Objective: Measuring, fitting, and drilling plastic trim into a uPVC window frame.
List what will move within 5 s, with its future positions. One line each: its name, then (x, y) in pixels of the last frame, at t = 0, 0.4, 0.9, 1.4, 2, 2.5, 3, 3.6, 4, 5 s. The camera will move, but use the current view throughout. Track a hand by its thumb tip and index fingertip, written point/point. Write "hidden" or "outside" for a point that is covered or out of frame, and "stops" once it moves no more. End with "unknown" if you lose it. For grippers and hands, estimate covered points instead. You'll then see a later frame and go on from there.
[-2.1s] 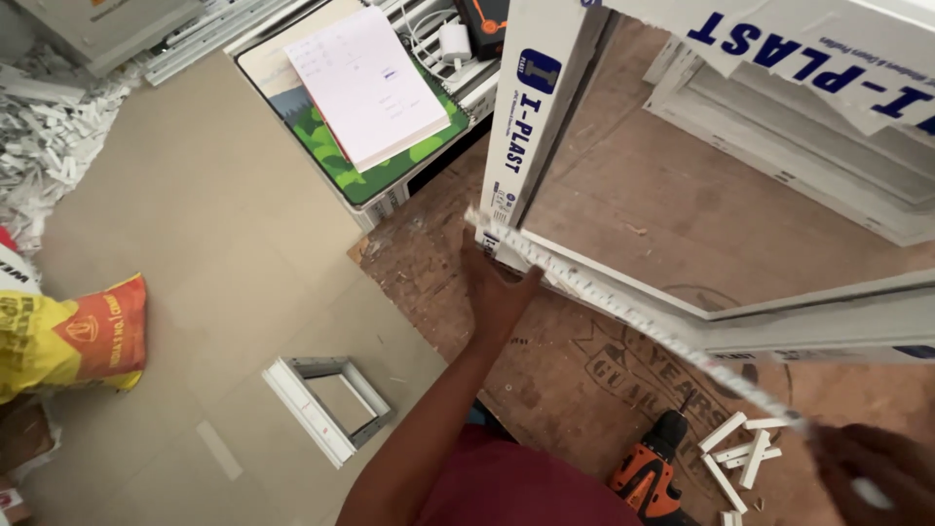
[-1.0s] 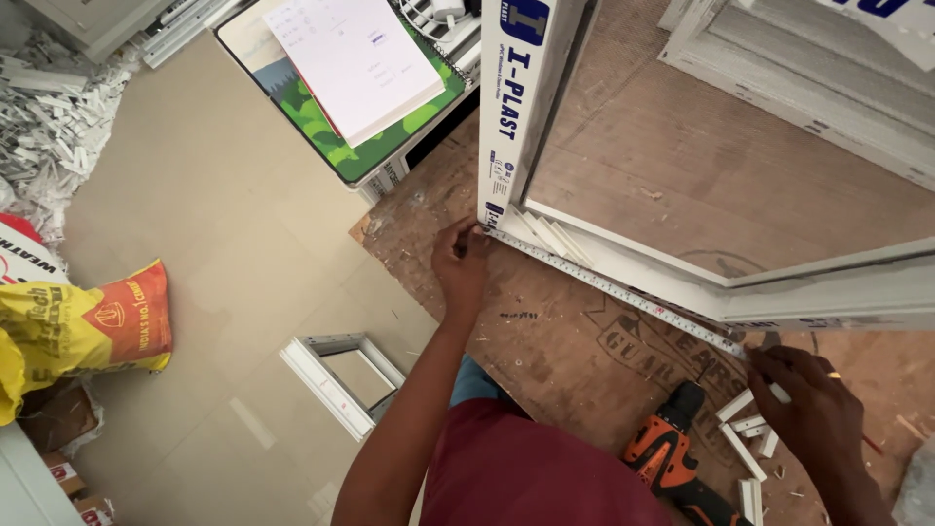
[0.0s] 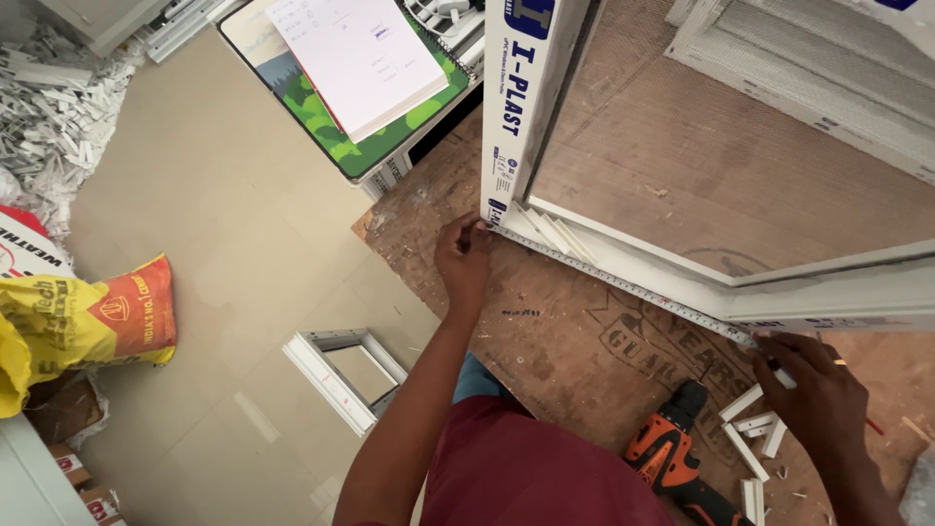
blue tape measure: (782, 376) (780, 373) (779, 371) (780, 369) (779, 368) (780, 367) (784, 370) (785, 370) (785, 379) (643, 359)
left hand: (481, 224)/(479, 215) (481, 224)/(479, 216) (481, 224)/(478, 216) (481, 226)/(478, 217) (480, 224)/(478, 214) (480, 224)/(478, 214) (481, 225)/(477, 214) (480, 226)/(478, 215) (481, 226)/(478, 218) (438, 259)/(408, 234)
right hand: (758, 360)/(764, 343) (757, 359)/(765, 345) (756, 356)/(765, 344) (756, 355)/(764, 343) (755, 356)/(764, 344) (756, 355)/(764, 341) (759, 358)/(765, 340) (759, 357)/(766, 339) (760, 363)/(767, 348) (623, 353)/(631, 328)

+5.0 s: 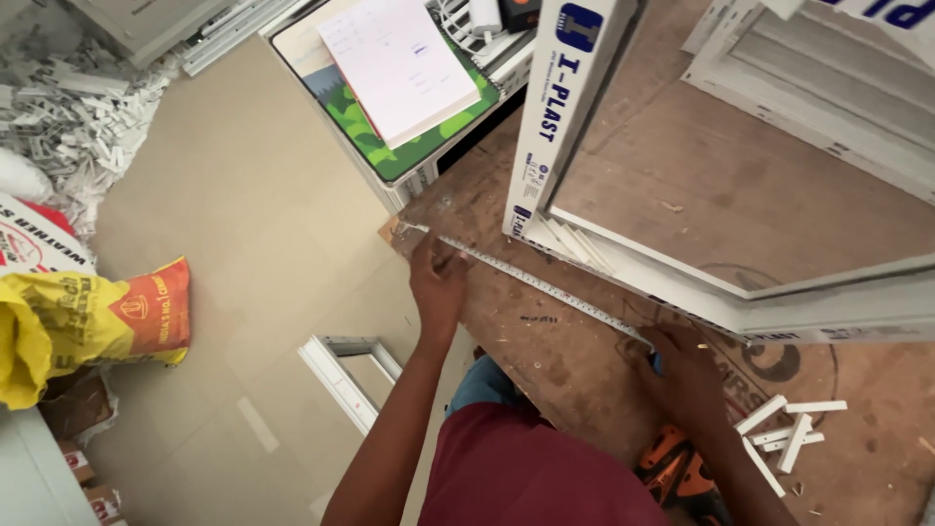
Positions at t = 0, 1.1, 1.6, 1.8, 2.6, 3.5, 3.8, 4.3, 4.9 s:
blue tape measure: (656, 359) (614, 280) stops
left hand: (460, 257)/(431, 231) (562, 275)/(561, 259) (559, 270)/(561, 257) (557, 271)/(558, 256) (544, 276)/(552, 235) (548, 271)/(549, 236) (550, 270)/(552, 240) (554, 272)/(559, 236) (557, 278)/(565, 239)
right hand: (635, 355)/(643, 331) (576, 267)/(577, 252) (578, 265)/(576, 247) (580, 265)/(581, 243) (578, 270)/(575, 247) (594, 276)/(588, 265) (594, 279)/(586, 263) (593, 277)/(582, 260) (604, 278)/(604, 255)

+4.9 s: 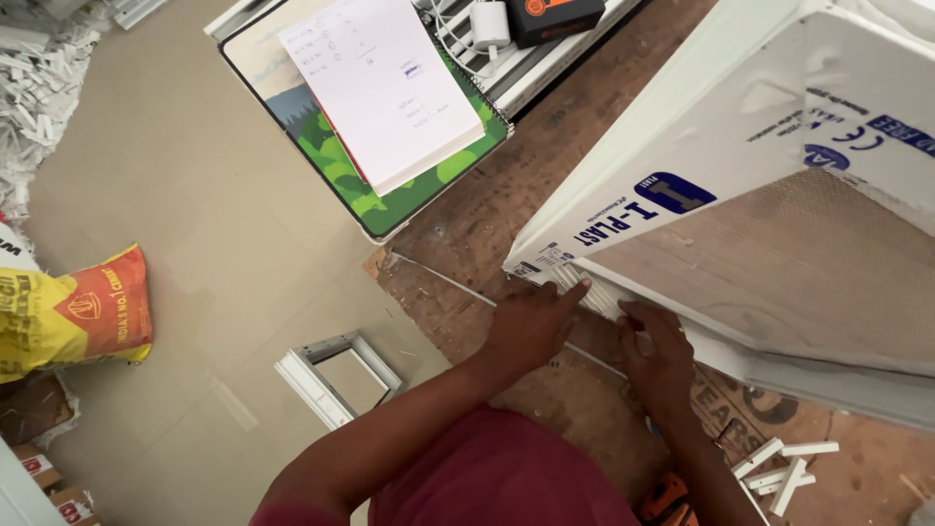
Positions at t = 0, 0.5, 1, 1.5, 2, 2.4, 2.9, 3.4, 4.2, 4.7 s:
blue tape measure: (654, 425) (654, 425) (679, 432) (741, 461) (797, 484) (802, 473) (807, 459) (779, 454) (715, 426) (681, 411)
bunch of short white plastic trim strips: (592, 291) (584, 288) (571, 278) stops
left hand: (573, 322)/(585, 282) (564, 322)/(597, 290) (566, 318)/(598, 288) (600, 327)/(594, 286) (596, 326)/(587, 285) (584, 325)/(591, 283) (578, 310)/(589, 283) (572, 321)/(588, 282) (572, 341)/(592, 285) (575, 336)/(595, 290)
right hand: (623, 326)/(626, 303) (616, 327)/(626, 301) (647, 420)/(670, 386) (710, 431)/(709, 397) (759, 446)/(757, 414) (766, 442)/(763, 410) (771, 435)/(766, 401) (746, 432)/(746, 401) (628, 348)/(629, 331) (615, 325)/(615, 314)

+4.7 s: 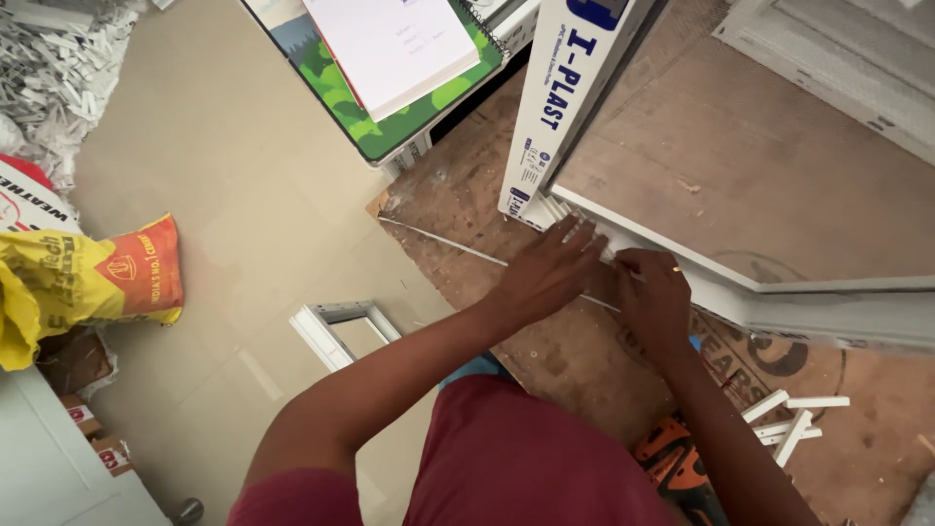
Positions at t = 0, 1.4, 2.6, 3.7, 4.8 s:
orange and black cordless drill: (673, 462) (673, 462) (673, 462) (673, 462) (736, 518)
small metal screw: hidden hidden (837, 525) (734, 391) (786, 380)
left hand: (581, 283)/(597, 234) (583, 275)/(606, 247) (588, 269)/(618, 239) (580, 269)/(611, 242) (573, 277)/(610, 245)
right hand: (620, 270)/(619, 257) (823, 431)/(835, 418) outside (758, 386)/(762, 364) outside/(770, 506)

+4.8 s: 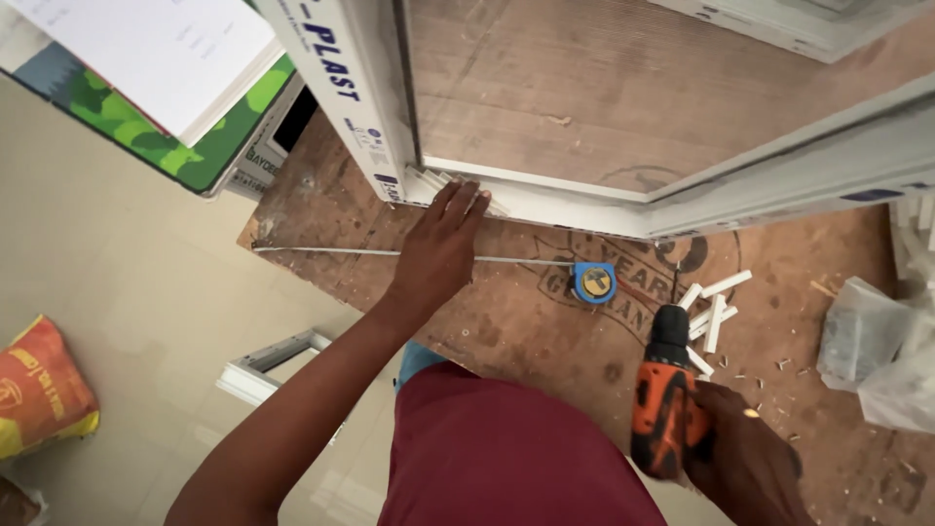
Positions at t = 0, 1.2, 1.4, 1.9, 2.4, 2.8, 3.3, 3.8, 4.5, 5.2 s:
orange and black cordless drill: (666, 405) (574, 211) (564, 205) (546, 192) (528, 177) (528, 180) (531, 175) (526, 178) (519, 188) (659, 244)
small metal screw: (678, 266) (480, 201) (480, 199) (474, 193) hidden hidden hidden hidden hidden hidden
right hand: (682, 440)/(692, 382) (570, 251)/(591, 216) (558, 242)/(595, 210) (541, 230)/(579, 195) (530, 219)/(557, 174) (529, 221)/(557, 177) (526, 214)/(563, 176) (524, 216)/(556, 175) (521, 226)/(550, 188) (667, 294)/(700, 252)

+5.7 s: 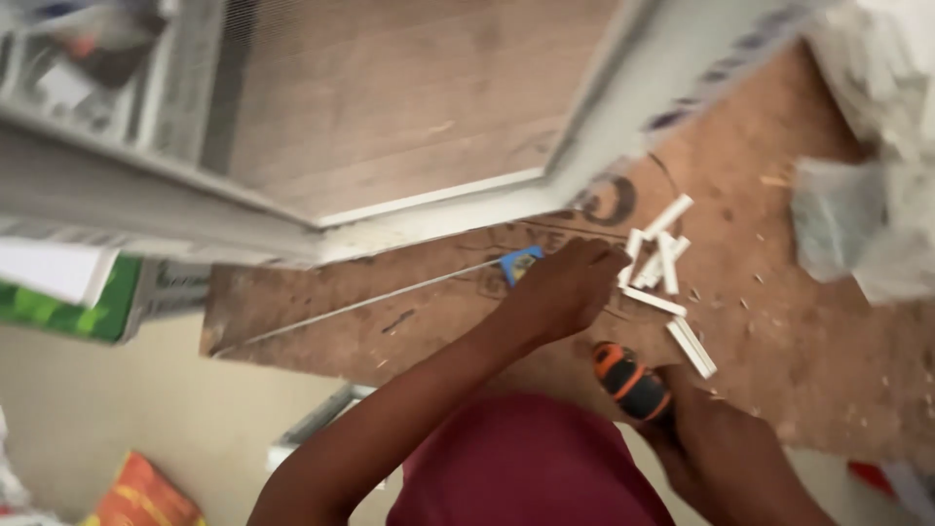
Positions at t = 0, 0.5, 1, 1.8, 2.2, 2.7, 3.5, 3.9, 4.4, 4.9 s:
orange and black cordless drill: (634, 384) (646, 395) (637, 409) (670, 306) (558, 260) (506, 258) (405, 212) (396, 206) (393, 203) (374, 193)
small metal screw: hidden hidden hidden (472, 271) (429, 258) (411, 263) hidden hidden hidden hidden
left hand: (602, 288)/(623, 258) (721, 298)/(728, 296) (760, 320)/(757, 318) (502, 268)/(502, 245) (433, 264)/(417, 235) (410, 270)/(401, 247) (387, 243)/(379, 216) (387, 242)/(379, 216) (387, 241)/(377, 216) (383, 238)/(371, 216)
right hand: (637, 419)/(659, 380) (659, 442)/(671, 396) (653, 447)/(666, 402) (659, 352)/(658, 295) (557, 312)/(555, 273) (505, 313)/(506, 272) (409, 254)/(439, 205) (402, 251)/(433, 197) (397, 248)/(432, 197) (383, 242)/(421, 159)

